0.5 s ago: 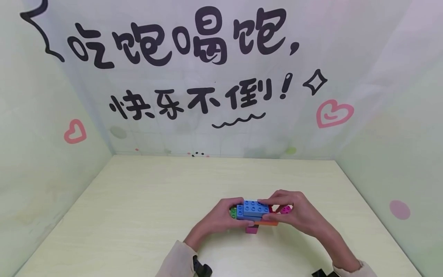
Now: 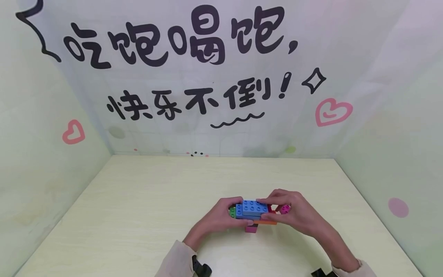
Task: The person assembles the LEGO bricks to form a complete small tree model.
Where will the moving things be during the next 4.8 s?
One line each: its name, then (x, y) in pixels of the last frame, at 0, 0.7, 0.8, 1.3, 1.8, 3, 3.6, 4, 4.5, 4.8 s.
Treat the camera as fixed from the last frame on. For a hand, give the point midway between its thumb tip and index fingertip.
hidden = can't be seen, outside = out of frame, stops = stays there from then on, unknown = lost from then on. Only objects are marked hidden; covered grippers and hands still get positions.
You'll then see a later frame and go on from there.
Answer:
small magenta LEGO brick: (285, 209) (285, 209) (285, 209) (285, 209) (285, 209) (285, 209) (283, 205) (274, 190) (257, 202) (257, 203)
left hand: (250, 218) (251, 210) (249, 208) (249, 206) (250, 207) (251, 210) (252, 214) stops
right hand: (262, 212) (263, 209) (265, 208) (267, 207) (266, 207) (287, 212) (285, 209) (279, 194) (261, 205) (261, 206)

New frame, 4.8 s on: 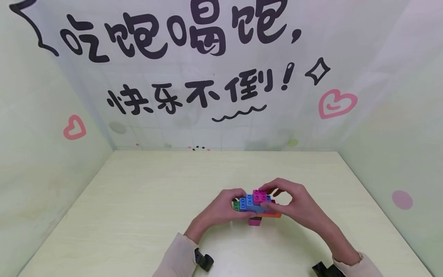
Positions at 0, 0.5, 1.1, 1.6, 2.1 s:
left hand: (254, 211) (254, 211) (256, 197) stops

